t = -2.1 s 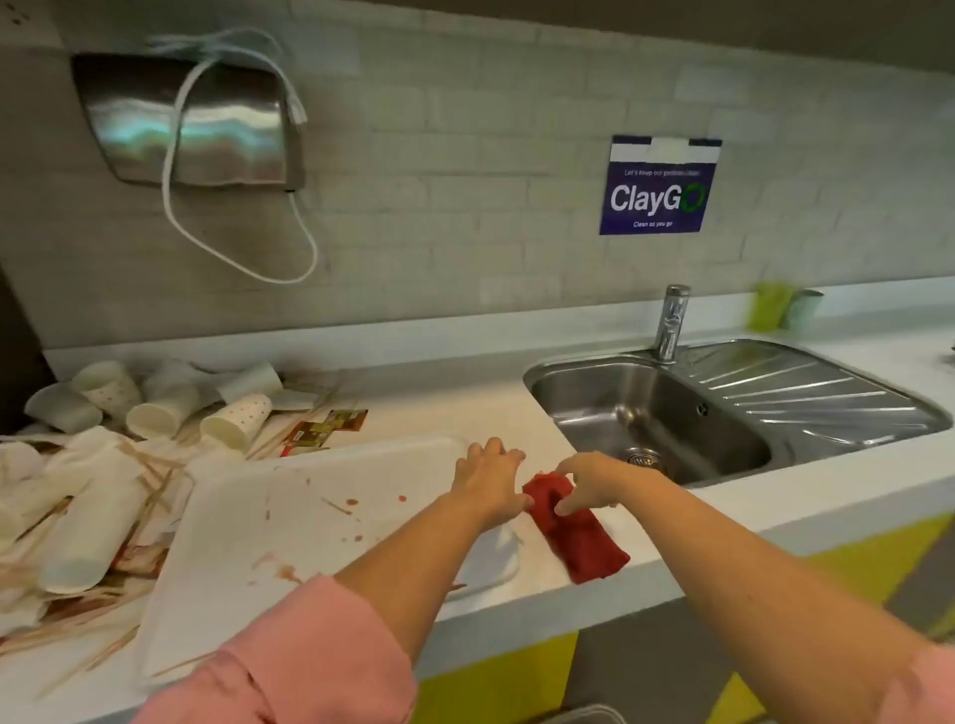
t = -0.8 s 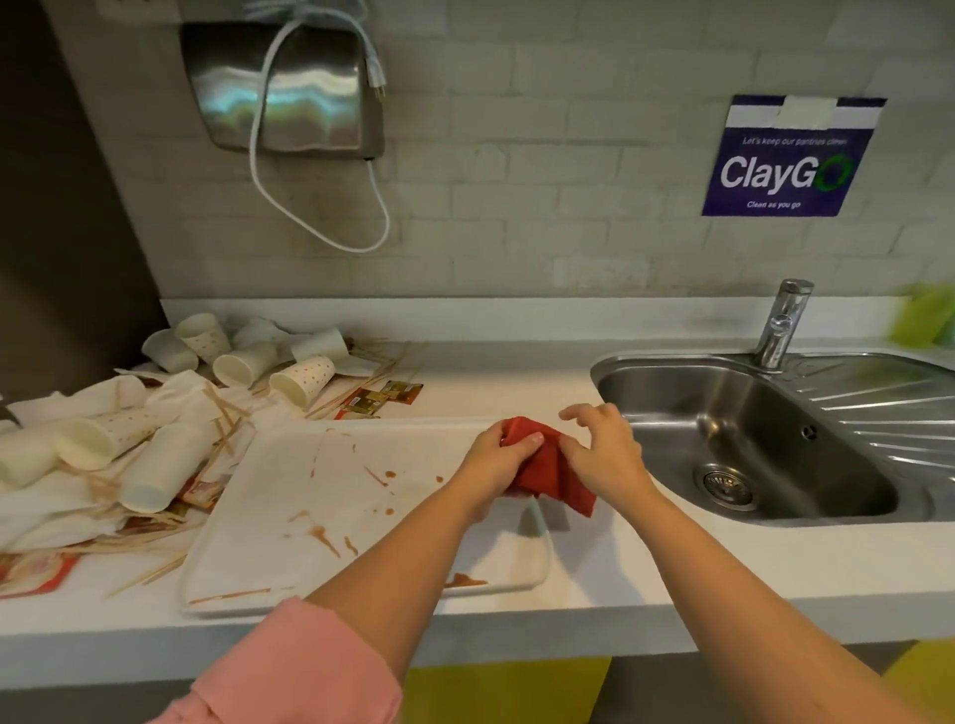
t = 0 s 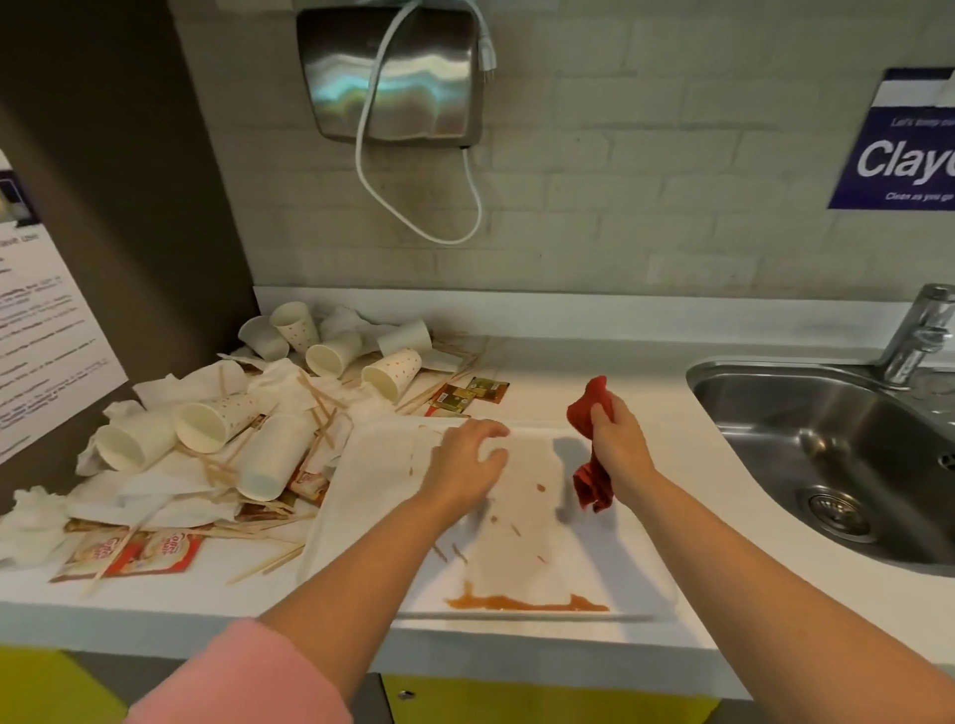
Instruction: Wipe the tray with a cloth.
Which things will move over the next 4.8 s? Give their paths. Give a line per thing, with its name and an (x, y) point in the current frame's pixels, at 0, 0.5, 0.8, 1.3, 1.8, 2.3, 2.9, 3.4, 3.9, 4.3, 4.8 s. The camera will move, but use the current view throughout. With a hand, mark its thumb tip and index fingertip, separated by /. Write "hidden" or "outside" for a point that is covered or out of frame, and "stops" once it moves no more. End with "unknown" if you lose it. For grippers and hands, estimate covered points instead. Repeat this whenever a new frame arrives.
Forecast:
red cloth: (592, 443) (578, 472) (556, 472) (493, 456) (435, 450) (419, 460) (526, 479) (411, 505) (445, 514) (399, 537) (533, 516)
left hand: (503, 448)/(511, 427) (335, 461)/(338, 451) (335, 474)/(348, 456) (332, 469)/(344, 452) stops
right hand: (600, 403)/(596, 392) (541, 460)/(556, 432) (513, 455)/(525, 427) (449, 440)/(459, 418) (392, 441)/(398, 419) (388, 465)/(374, 444) (492, 474)/(484, 447) (372, 508)/(354, 494) (404, 522)/(384, 502) (368, 546)/(342, 532) (515, 527)/(487, 511)

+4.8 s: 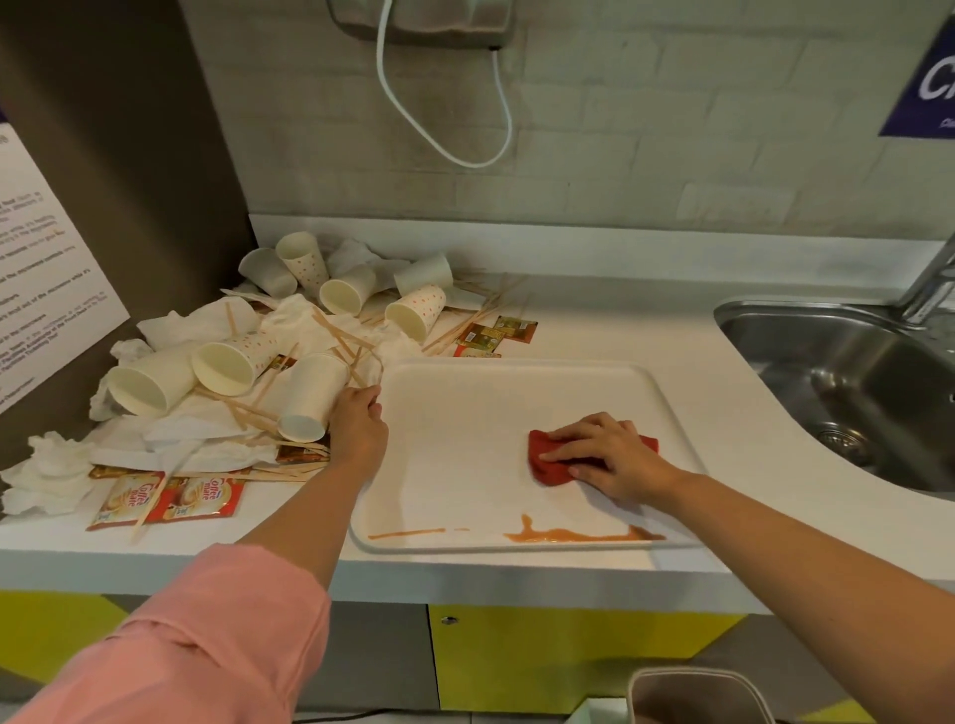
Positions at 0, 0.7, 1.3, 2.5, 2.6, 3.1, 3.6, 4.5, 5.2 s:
red cloth: (585, 455) (573, 454) (434, 477) (556, 488) (530, 486) (423, 497) (459, 509) (628, 518) (589, 518)
left hand: (367, 405)/(373, 388) (369, 439)/(370, 419) (365, 450)/(375, 446) (368, 445)/(371, 424) (368, 446)/(370, 421) (367, 448)/(371, 424) (364, 445)/(371, 419) (364, 445)/(366, 422) (362, 436)/(366, 418)
right hand: (566, 465)/(536, 450) (538, 458)/(514, 441) (409, 491)/(374, 484) (532, 493)/(502, 482) (504, 493)/(472, 482) (390, 500)/(357, 492) (445, 520)/(405, 525) (628, 520)/(591, 519) (608, 523)/(575, 522)

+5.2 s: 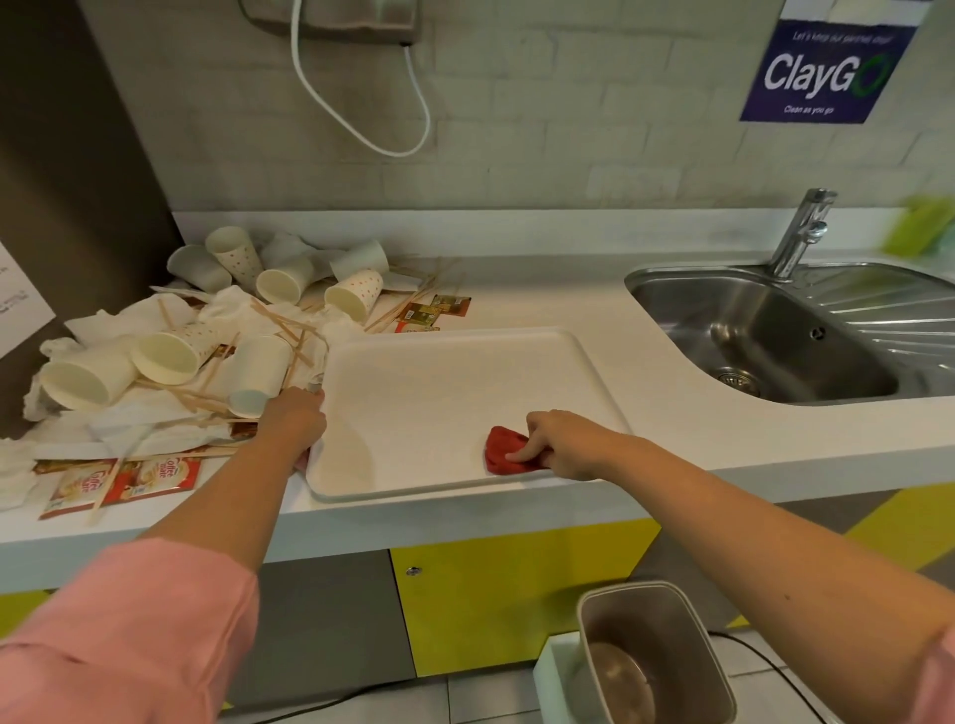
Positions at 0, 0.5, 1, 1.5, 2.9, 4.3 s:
red cloth: (522, 451) (452, 459) (545, 447) (394, 466) (435, 433) (650, 406)
right hand: (538, 451)/(512, 456) (465, 456)/(436, 457) (551, 463)/(534, 455) (403, 467)/(375, 469) (428, 433)/(400, 428) (639, 379)/(620, 365)

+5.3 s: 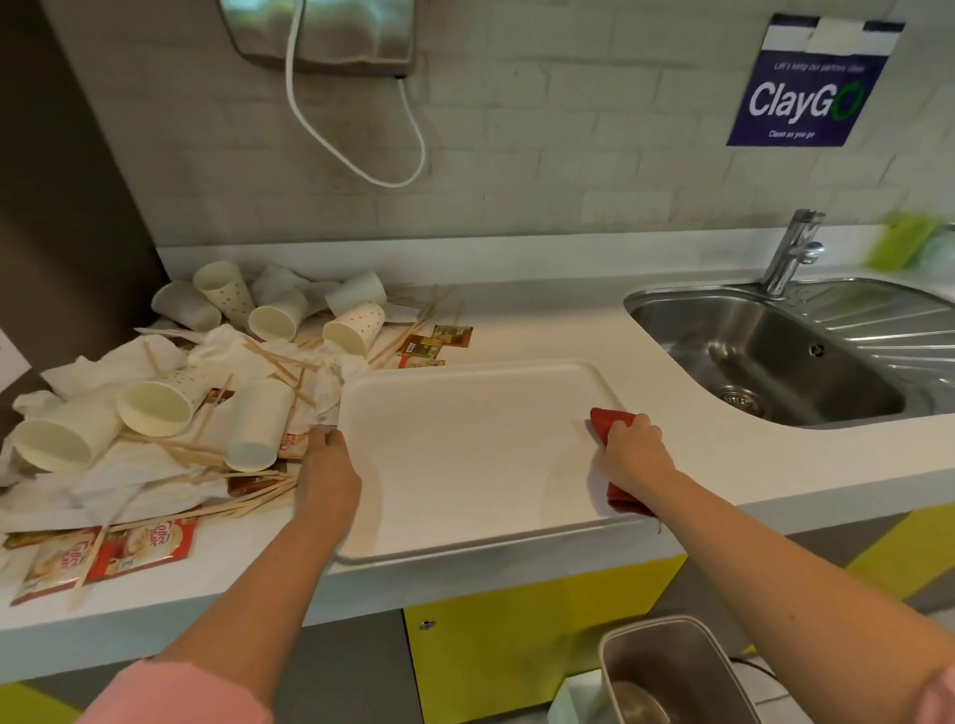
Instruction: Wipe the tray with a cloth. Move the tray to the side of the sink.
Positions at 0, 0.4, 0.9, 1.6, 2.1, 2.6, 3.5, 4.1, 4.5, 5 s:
red cloth: (621, 458) (581, 400) (479, 399) (378, 495) (535, 491) (718, 461) (757, 437) (775, 449) stops
white plastic tray: (480, 454) (485, 449) (496, 447) (498, 441) (488, 448) stops
left hand: (331, 467)/(333, 437) (328, 461)/(337, 435) (327, 455)/(335, 427) (326, 445)/(336, 427) (328, 451)/(332, 435) (326, 453)/(331, 439) (327, 448)/(334, 441) stops
right hand: (611, 445)/(621, 431) (562, 389)/(573, 378) (460, 386)/(460, 369) (405, 496)/(354, 496) (528, 491)/(494, 504) (654, 458)/(649, 455) (735, 425)/(741, 404) (634, 406)/(634, 385) (616, 423)/(621, 413) (644, 429)/(637, 418)

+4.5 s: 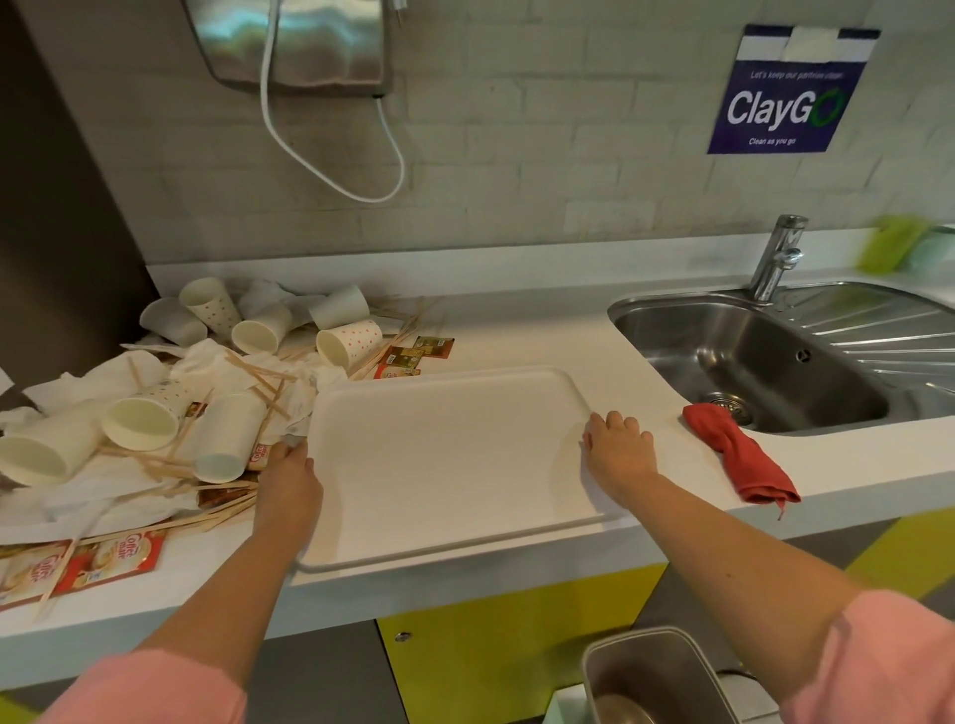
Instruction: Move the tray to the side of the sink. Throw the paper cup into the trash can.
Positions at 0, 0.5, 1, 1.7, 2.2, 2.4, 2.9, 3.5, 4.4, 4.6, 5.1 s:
white plastic tray: (460, 463) (457, 462) (504, 404) (535, 326) (558, 353) (567, 351) (561, 349) (555, 346) (563, 342) stops
left hand: (299, 460)/(308, 449) (304, 457)/(310, 453) (362, 377)/(375, 386) (532, 365)/(498, 322) (507, 355)/(503, 335) (510, 356)/(515, 350) (506, 382)/(512, 374) (499, 366)/(498, 360) (456, 362)/(452, 349) (397, 379)/(400, 372) (174, 398)/(166, 384)
right hand: (587, 432)/(594, 422) (615, 437)/(611, 427) (653, 386)/(657, 392) (635, 384)/(623, 382) (683, 354)/(664, 355) (685, 358)/(666, 359) (673, 371)/(663, 368) (662, 376)/(658, 379) (521, 339)/(518, 320) (461, 357)/(455, 339) (269, 398)/(277, 380)

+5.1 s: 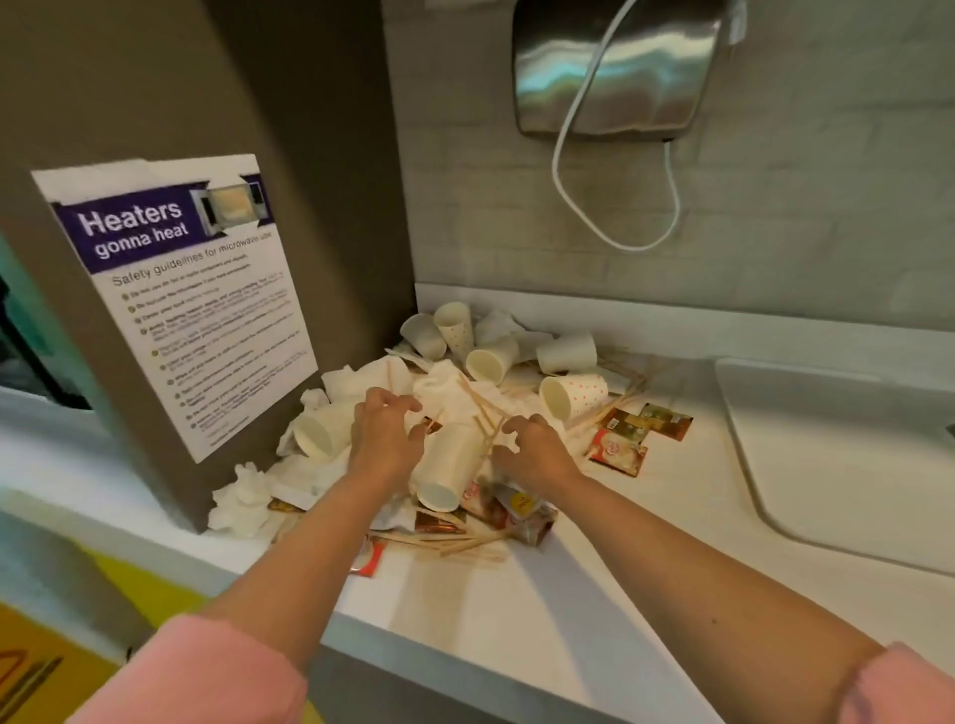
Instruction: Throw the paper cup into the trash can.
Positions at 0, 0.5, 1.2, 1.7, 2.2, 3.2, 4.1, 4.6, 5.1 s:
plain white paper cup: (451, 466) (453, 470) (479, 418) (452, 428) (467, 422) (525, 441) (561, 443) (692, 521) outside
dotted paper cup: (410, 423) (394, 420) (426, 392) (438, 402) (477, 396) (507, 401) (543, 396) (688, 470) outside
cream paper cup: (325, 428) (325, 428) (325, 428) (325, 428) (344, 399) (483, 388) (528, 378) (673, 434) outside
left hand: (420, 421)/(416, 404) (430, 421)/(378, 390) (419, 375)/(408, 351) (448, 364)/(452, 360) (386, 400)/(367, 381) (479, 401)/(498, 367) (540, 371)/(530, 338) (679, 436)/(671, 427) outside
right hand: (496, 444)/(504, 424) (423, 438)/(479, 402) (471, 443)/(498, 379) (436, 450)/(459, 360) (474, 437)/(490, 358) (510, 440)/(504, 368) (526, 435)/(555, 348) (650, 478)/(689, 402) outside

